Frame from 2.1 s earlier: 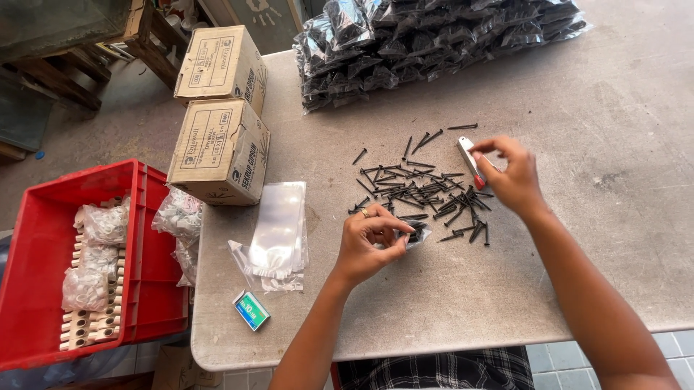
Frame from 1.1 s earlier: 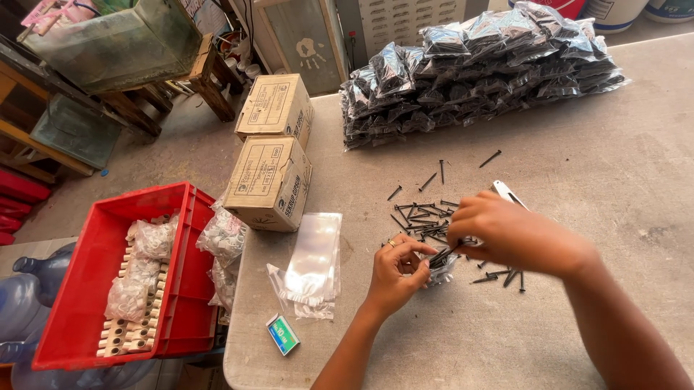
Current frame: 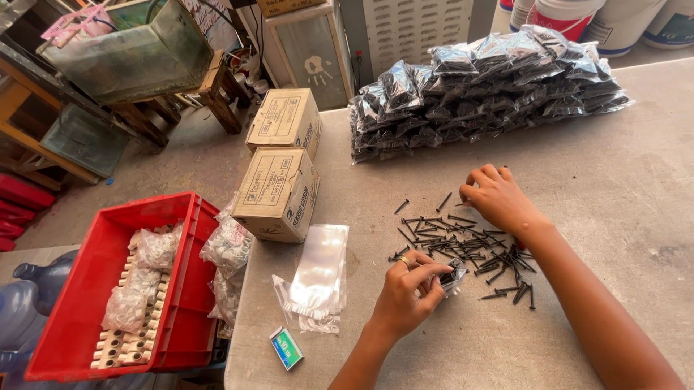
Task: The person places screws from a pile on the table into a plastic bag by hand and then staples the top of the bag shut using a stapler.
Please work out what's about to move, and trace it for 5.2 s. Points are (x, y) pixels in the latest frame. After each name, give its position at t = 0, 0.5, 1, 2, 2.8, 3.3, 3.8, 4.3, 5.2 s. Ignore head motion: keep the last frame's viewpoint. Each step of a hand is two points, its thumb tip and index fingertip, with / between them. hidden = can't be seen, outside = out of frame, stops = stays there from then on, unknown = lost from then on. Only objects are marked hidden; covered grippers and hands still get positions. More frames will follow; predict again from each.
small clear plastic bag of screws: (452, 276) (448, 285) (451, 277) (446, 276) (453, 272) (444, 283) (441, 292) (437, 287) (431, 271)
black screw: (444, 202) (444, 202) (445, 221) (450, 264) hidden hidden hidden hidden hidden
left hand: (440, 280)/(451, 270) (440, 278)/(445, 267) (436, 283)/(451, 265) (438, 283)/(447, 260) (435, 283)/(452, 274) (427, 290)/(441, 287) (420, 291)/(436, 293) (429, 287)/(439, 284) (419, 271)/(434, 257)
right hand: (469, 207)/(468, 200) (444, 282)/(446, 280) (440, 214)/(429, 203) (458, 262)/(451, 260) (425, 212)/(429, 210) (452, 212)/(453, 207) (434, 228)/(433, 223) (447, 295)/(451, 293) (451, 267)/(453, 271)

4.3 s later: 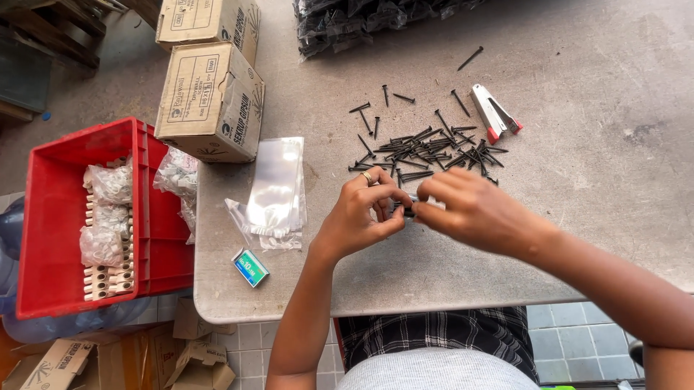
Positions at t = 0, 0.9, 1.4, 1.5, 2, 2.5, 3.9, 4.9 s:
small clear plastic bag of screws: (407, 209) (400, 192) (403, 187) (404, 187) (401, 189) (394, 194) (393, 188) (393, 196)
black screw: (442, 121) (442, 121) (442, 121) (442, 121) (413, 138) hidden hidden hidden
left hand: (398, 209)/(409, 205) (388, 192)/(403, 176) (384, 191)/(401, 173) (390, 190)/(407, 173) (387, 192)/(399, 174) (379, 191)/(385, 154) (376, 193)/(385, 190) (376, 198)/(392, 184)
right hand: (418, 216)/(422, 213) (421, 185)/(423, 190) (418, 157)/(415, 155) (437, 111)/(440, 105) (417, 143)/(416, 139) (390, 180)/(400, 180) (421, 130)/(426, 122) (430, 169)/(427, 161)

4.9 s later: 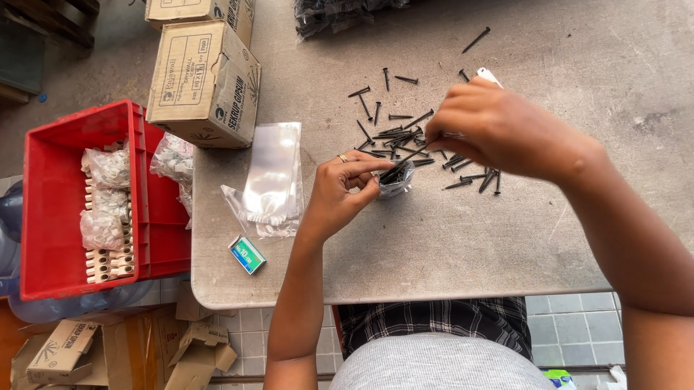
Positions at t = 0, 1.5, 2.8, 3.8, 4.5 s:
small clear plastic bag of screws: (395, 179) (391, 191) (375, 213) (397, 192) (388, 192)
left hand: (377, 181)/(394, 167) (374, 186)/(385, 171) (354, 210)/(372, 198) (381, 195)/(391, 180) (372, 188)/(380, 158)
right hand: (434, 151)/(431, 142) (385, 177)/(394, 182) (412, 174)/(415, 166) (426, 149)/(416, 109) (394, 197)/(391, 174)

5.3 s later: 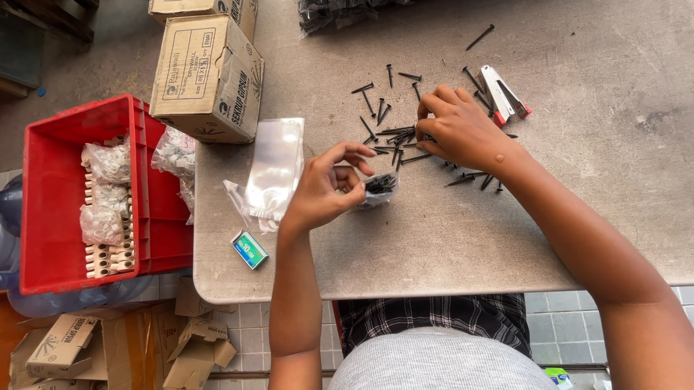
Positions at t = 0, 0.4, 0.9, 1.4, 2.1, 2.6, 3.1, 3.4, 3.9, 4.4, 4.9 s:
small clear plastic bag of screws: (380, 188) (406, 172) (403, 173) (401, 170) (415, 174) (424, 180) (422, 168) (422, 184) (419, 182) (423, 177) (411, 184)
left hand: (362, 189)/(372, 153) (392, 172)/(391, 139) (387, 174)/(385, 134) (396, 176)/(393, 160) (415, 198)/(403, 159) (419, 183)/(407, 174) (411, 165)/(414, 163) (420, 162)/(415, 165) (416, 167)/(414, 165) (416, 181)/(414, 177) (413, 159)/(413, 161)
right hand: (422, 144)/(426, 138) (403, 160)/(421, 161) (416, 174)/(411, 159) (419, 165)/(417, 149) (426, 173)/(432, 155) (426, 175)/(442, 162) (429, 160)/(436, 156) (424, 178)/(435, 158) (430, 163)/(439, 166) (438, 168)/(442, 165) (430, 175)/(435, 150)

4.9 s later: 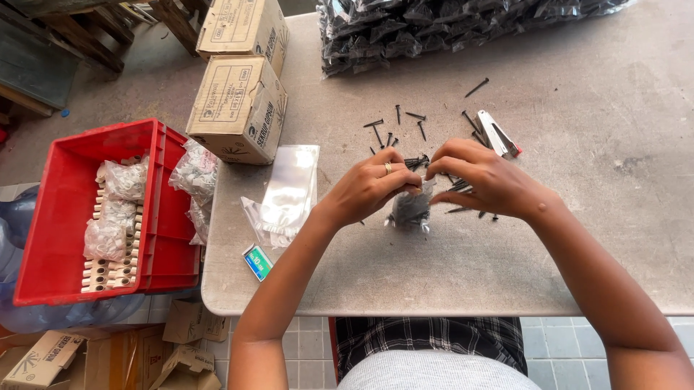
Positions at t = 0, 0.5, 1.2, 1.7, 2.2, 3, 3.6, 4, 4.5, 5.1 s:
small clear plastic bag of screws: (411, 208) (426, 193) (423, 211) (424, 205) (437, 205) (433, 198) (433, 198) (429, 206) (435, 195) (426, 192)
left hand: (414, 186)/(413, 187) (415, 190)/(406, 185) (423, 198)/(421, 195) (433, 220)/(426, 198) (443, 215)/(436, 196) (445, 211)/(444, 183) (445, 210)/(439, 193) (437, 195)/(440, 185) (426, 184)/(425, 183) (415, 183)/(412, 167)
right hand: (428, 201)/(433, 179) (441, 176)/(445, 179) (439, 190)/(436, 189) (432, 195)/(444, 199) (438, 197)/(434, 184) (466, 216)/(451, 192) (459, 202)/(464, 199) (449, 196)/(453, 189) (453, 180)/(456, 175) (449, 178)/(452, 175)

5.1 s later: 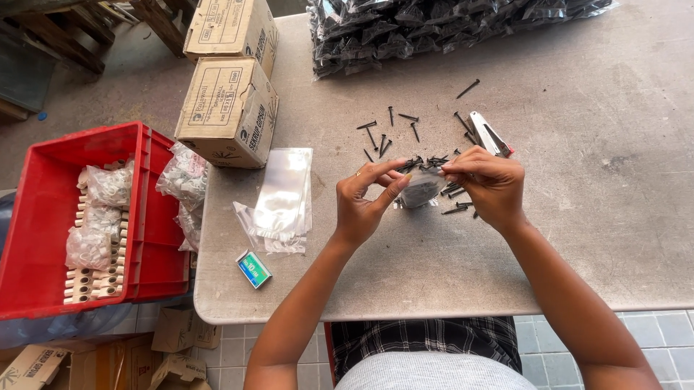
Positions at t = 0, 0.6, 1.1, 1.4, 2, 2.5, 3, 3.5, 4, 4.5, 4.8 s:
left hand: (408, 180)/(405, 163) (410, 196)/(410, 194) (408, 186)/(406, 190) (409, 182)/(407, 188) (403, 178)/(410, 187) (416, 188)/(414, 184) (415, 183)/(412, 173) (408, 189)/(407, 178) (410, 181)/(405, 180) (413, 185)/(410, 177) (420, 183)/(413, 180)
right hand: (442, 174)/(444, 171) (445, 183)/(449, 184) (447, 181)/(450, 183) (444, 183)/(451, 182) (438, 176)/(439, 173) (439, 177)/(443, 178) (436, 177)/(441, 171) (433, 169)/(434, 171) (431, 181)/(432, 172) (427, 180)/(436, 177) (451, 154)/(460, 145)

